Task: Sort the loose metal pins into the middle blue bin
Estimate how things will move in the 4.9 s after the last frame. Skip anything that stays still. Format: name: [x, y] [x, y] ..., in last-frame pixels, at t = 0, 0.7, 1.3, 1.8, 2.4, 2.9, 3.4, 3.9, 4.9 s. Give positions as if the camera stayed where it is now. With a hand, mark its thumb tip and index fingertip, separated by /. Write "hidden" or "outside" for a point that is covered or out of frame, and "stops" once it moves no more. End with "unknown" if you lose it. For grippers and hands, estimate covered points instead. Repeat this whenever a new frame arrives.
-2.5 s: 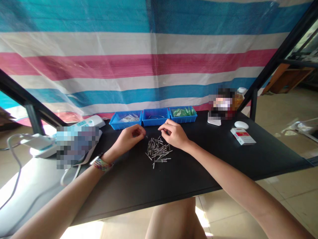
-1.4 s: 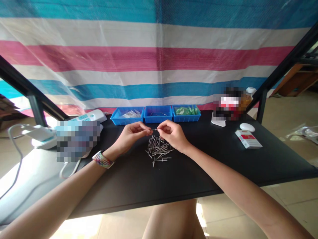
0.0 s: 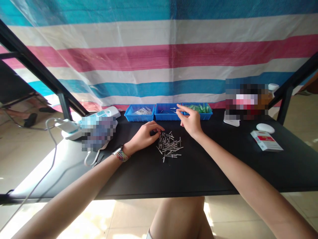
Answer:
thin metal pin: hidden hidden [162, 128] [162, 131] [165, 125] [164, 127] [168, 116] hidden hidden
left hand: [162, 133]/[165, 132] [158, 136]/[157, 135] [163, 129]/[161, 124] [166, 131]/[158, 125] [164, 130]/[159, 130] [161, 127]/[158, 132] [161, 129]/[159, 133] [163, 136]/[161, 135] [163, 129]/[164, 125]
right hand: [178, 112]/[177, 110] [176, 123]/[172, 124] [170, 129]/[167, 129] [163, 136]/[163, 133] [168, 124]/[169, 129] [167, 126]/[169, 128] [172, 118]/[174, 119] [176, 121]/[174, 123] [168, 131]/[170, 131]

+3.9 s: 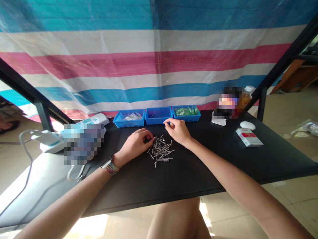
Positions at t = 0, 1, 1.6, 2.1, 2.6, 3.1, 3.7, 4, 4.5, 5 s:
thin metal pin: [154, 139] [156, 134] [157, 131] [155, 128] hidden hidden hidden hidden hidden hidden
thin metal pin: hidden [141, 153] [141, 153] [141, 153] [141, 153] [148, 136] [154, 133] [155, 131] [153, 131] [154, 134]
left hand: [154, 141]/[152, 140] [153, 134]/[154, 130] [151, 133]/[152, 136] [148, 130]/[150, 131] [140, 154]/[143, 151] [146, 141]/[148, 139] [151, 135]/[146, 135] [152, 135]/[148, 133] [150, 130]/[146, 136] [151, 131]/[148, 139]
right hand: [166, 125]/[164, 127] [158, 136]/[161, 136] [159, 132]/[161, 131] [160, 129]/[164, 128] [165, 124]/[164, 127] [162, 128]/[161, 130] [157, 135]/[159, 134] [158, 130]/[160, 133] [157, 134]/[159, 131] [158, 137]/[161, 135]

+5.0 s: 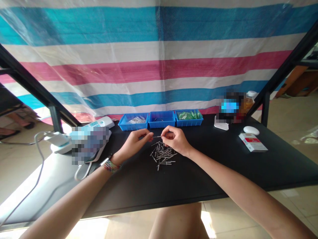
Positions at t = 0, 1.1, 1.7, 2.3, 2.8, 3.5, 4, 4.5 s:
thin metal pin: hidden [157, 138] [158, 135] [157, 136] [165, 116] hidden hidden hidden
thin metal pin: hidden hidden hidden hidden hidden [153, 147] [157, 138] [158, 134]
left hand: [154, 134]/[151, 141] [154, 140]/[157, 136] [155, 137]/[154, 136] [153, 133]/[149, 139] [153, 150]/[153, 150] [148, 146]/[148, 144] [154, 138]/[151, 138] [156, 139]/[153, 135]
right hand: [161, 140]/[164, 138] [161, 138]/[160, 137] [161, 134]/[164, 139] [159, 140]/[162, 138] [169, 119]/[169, 119] [167, 129]/[166, 132] [159, 142]/[159, 139] [161, 134]/[163, 137]

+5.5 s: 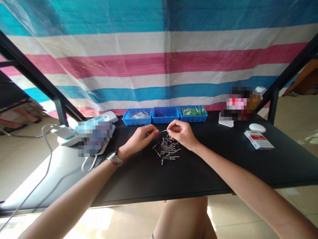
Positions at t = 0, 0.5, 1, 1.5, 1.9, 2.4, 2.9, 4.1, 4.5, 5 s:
thin metal pin: hidden hidden [158, 136] [161, 131] [163, 130] [163, 129] [162, 129] hidden hidden hidden
thin metal pin: hidden hidden hidden hidden hidden hidden [158, 152] [158, 146] [162, 130] [163, 129]
left hand: [159, 132]/[159, 136] [156, 145]/[158, 142] [158, 137]/[160, 137] [159, 132]/[154, 132] [160, 132]/[155, 132] [160, 132]/[157, 132] [158, 130]/[156, 134] [156, 147]/[155, 146] [160, 133]/[159, 134] [161, 134]/[159, 131]
right hand: [167, 131]/[170, 131] [180, 115]/[177, 116] [173, 125]/[169, 127] [165, 133]/[166, 132] [165, 132]/[166, 132] [165, 128]/[168, 132] [165, 130]/[168, 129] [170, 127]/[168, 128] [167, 133]/[167, 132] [167, 128]/[170, 131]

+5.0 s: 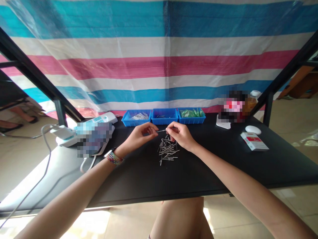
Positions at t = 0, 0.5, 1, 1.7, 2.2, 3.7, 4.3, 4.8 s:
thin metal pin: [162, 131] [161, 133] [162, 122] hidden hidden hidden hidden hidden
thin metal pin: hidden hidden hidden hidden hidden [160, 141] [160, 136] [161, 133]
right hand: [165, 130]/[168, 132] [164, 133]/[167, 131] [167, 124]/[169, 125] [170, 137]/[165, 137] [172, 135]/[171, 135] [174, 120]/[171, 120] [165, 133]/[163, 134] [161, 135]/[162, 138]

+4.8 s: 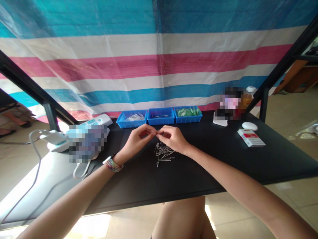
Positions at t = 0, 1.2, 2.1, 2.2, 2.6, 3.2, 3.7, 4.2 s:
thin metal pin: [157, 133] [157, 131] [163, 112] hidden hidden hidden hidden hidden
thin metal pin: hidden hidden hidden hidden [158, 145] [154, 138] [157, 135] [157, 132]
left hand: [157, 134]/[155, 134] [154, 133]/[152, 133] [154, 139]/[156, 139] [155, 142]/[157, 141] [156, 147]/[159, 143] [152, 140]/[153, 140] [156, 135]/[156, 134] [153, 133]/[152, 135]
right hand: [157, 136]/[158, 139] [160, 130]/[163, 132] [170, 116]/[168, 116] [172, 117]/[170, 118] [167, 128]/[164, 130] [165, 132]/[163, 134] [161, 136]/[160, 137] [161, 133]/[161, 134]

